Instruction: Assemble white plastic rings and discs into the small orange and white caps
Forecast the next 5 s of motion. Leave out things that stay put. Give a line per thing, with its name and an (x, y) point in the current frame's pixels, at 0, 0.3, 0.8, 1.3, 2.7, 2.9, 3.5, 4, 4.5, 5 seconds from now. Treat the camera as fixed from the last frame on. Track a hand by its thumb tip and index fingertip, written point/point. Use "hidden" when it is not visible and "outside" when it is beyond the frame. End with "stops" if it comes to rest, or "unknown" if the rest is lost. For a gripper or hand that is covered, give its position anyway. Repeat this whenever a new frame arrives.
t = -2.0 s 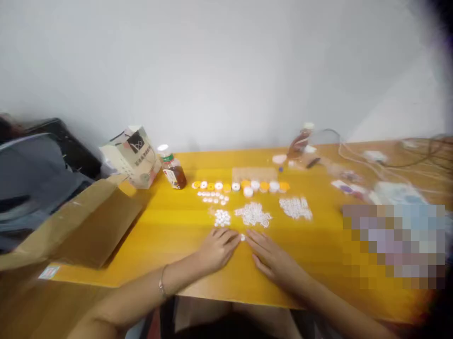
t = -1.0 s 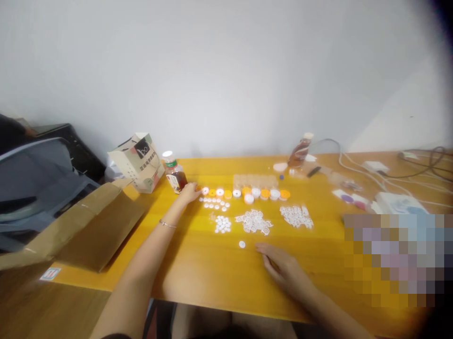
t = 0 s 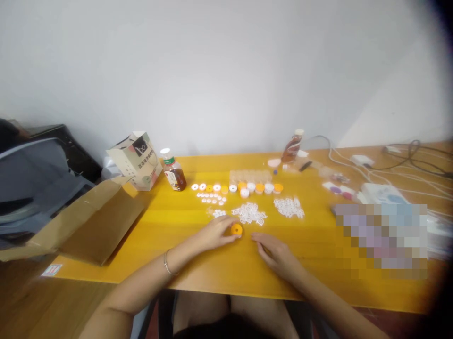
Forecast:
left hand: (238, 236)/(242, 222) (240, 239)/(242, 229) (240, 239)/(243, 230) (239, 241)/(244, 230) (207, 212)/(207, 213) (213, 212)/(213, 214) (238, 227)/(237, 229) (239, 236)/(242, 231) stops
right hand: (260, 244)/(251, 240) (260, 244)/(250, 240) (260, 245)/(250, 240) (257, 241)/(249, 240) (256, 233)/(250, 235) (254, 230)/(249, 229) (240, 230)/(242, 233) (243, 231)/(243, 236) (245, 243)/(240, 229) (245, 241)/(240, 233)

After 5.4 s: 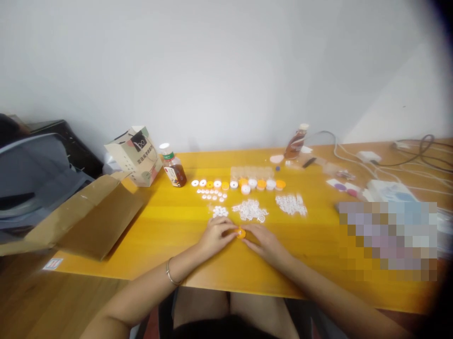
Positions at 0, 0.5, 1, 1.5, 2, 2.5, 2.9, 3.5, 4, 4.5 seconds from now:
left hand: (238, 234)/(240, 229) (233, 242)/(242, 231) (234, 242)/(242, 233) (233, 243)/(241, 234) (226, 233)/(232, 231) (215, 221)/(213, 219) (215, 219)/(214, 221) (236, 232)/(236, 233) (233, 237)/(238, 234) (221, 223)/(226, 220)

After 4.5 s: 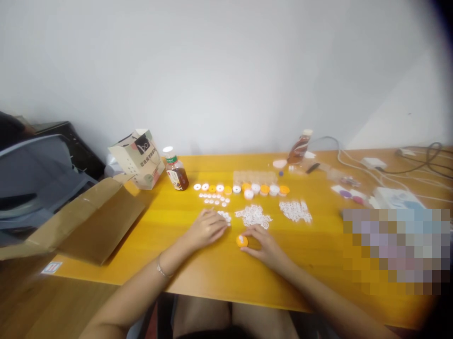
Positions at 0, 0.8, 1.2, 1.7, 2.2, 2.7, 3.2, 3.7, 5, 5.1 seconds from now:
orange cap with centre hole: (242, 241) (242, 241) (243, 241) (242, 241) (244, 241) (244, 241) (244, 241) (244, 242) (240, 223) (240, 224)
small white plastic piece: hidden hidden hidden hidden hidden (241, 241) (242, 243) (241, 244) (239, 226) (239, 227)
left hand: (224, 229)/(229, 226) (214, 221)/(219, 221) (215, 222)/(216, 223) (214, 223)/(214, 225) (240, 246)/(239, 246) (238, 244)/(242, 243) (238, 243)/(243, 243) (241, 240)/(244, 240) (231, 212)/(236, 209) (232, 202)/(236, 200)
right hand: (244, 246)/(242, 238) (245, 248)/(243, 235) (246, 246)/(242, 237) (246, 245)/(242, 238) (246, 246)/(242, 238) (246, 246)/(241, 238) (246, 246)/(242, 238) (246, 246)/(242, 239) (241, 229)/(241, 218) (240, 229)/(240, 219)

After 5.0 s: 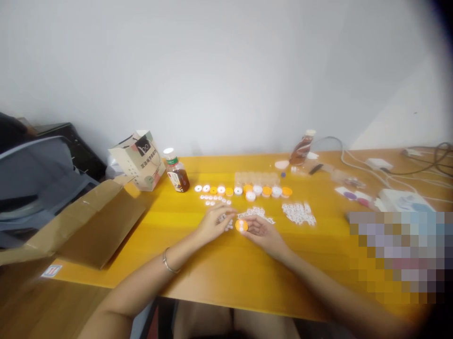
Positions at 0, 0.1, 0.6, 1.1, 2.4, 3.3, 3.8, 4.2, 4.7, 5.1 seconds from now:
large white cap: (251, 196) (251, 196) (251, 196) (251, 196) (251, 196) (245, 198) (233, 214) (236, 218) (243, 225) (242, 226)
white disc with dark centre hole: (238, 190) (238, 190) (239, 190) (233, 202) (239, 191) stops
left hand: (233, 214)/(238, 211) (234, 205)/(238, 202) (241, 192)/(240, 188) (231, 204)/(235, 195) (241, 193)/(242, 189) (242, 199)/(241, 200) (229, 215)/(234, 206) (234, 221)/(239, 211) (242, 230)/(249, 219) (241, 231)/(249, 220)

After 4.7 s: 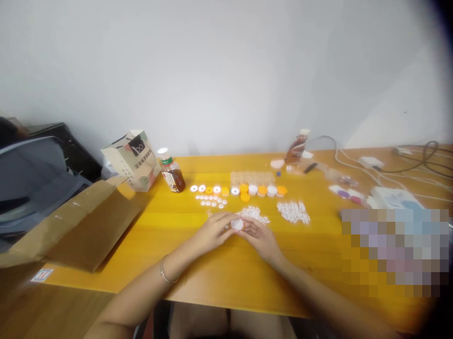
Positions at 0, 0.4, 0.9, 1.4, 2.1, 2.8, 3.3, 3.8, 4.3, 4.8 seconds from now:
large white cap: (237, 224) (237, 225) (236, 229) (234, 232) (239, 244) stops
white plastic ring: hidden hidden hidden hidden hidden (290, 211) (257, 203) (249, 204) (246, 208) (243, 209)
left hand: (236, 230)/(244, 219) (235, 231)/(243, 219) (236, 234)/(242, 222) (237, 240)/(243, 227) (242, 253)/(246, 240) (244, 257)/(244, 236) (215, 212)/(220, 211) (226, 217)/(229, 215) (234, 216)/(235, 217) (236, 214)/(234, 212)
right hand: (238, 232)/(239, 221) (239, 233)/(239, 219) (239, 235)/(241, 222) (240, 239)/(238, 224) (284, 217)/(288, 216) (285, 209)/(288, 213) (259, 199)/(260, 201) (252, 206)/(254, 203) (248, 210)/(250, 209) (245, 212)/(246, 209)

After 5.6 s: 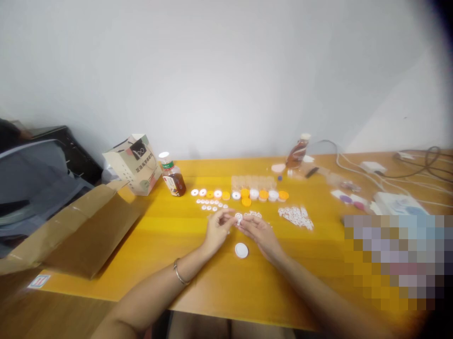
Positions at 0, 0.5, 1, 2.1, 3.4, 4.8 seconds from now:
white plastic ring: (239, 218) (240, 218) (239, 221) (240, 223) (247, 213) (239, 226)
left hand: (236, 218)/(235, 212) (237, 220)/(239, 214) (236, 217)/(237, 217) (237, 219)/(237, 218) (235, 216)/(236, 217) (234, 228)/(240, 225)
right hand: (242, 221)/(243, 220) (241, 223)/(243, 220) (241, 224)/(242, 222) (244, 220)/(240, 222) (250, 215)/(253, 214) (239, 229)/(238, 229)

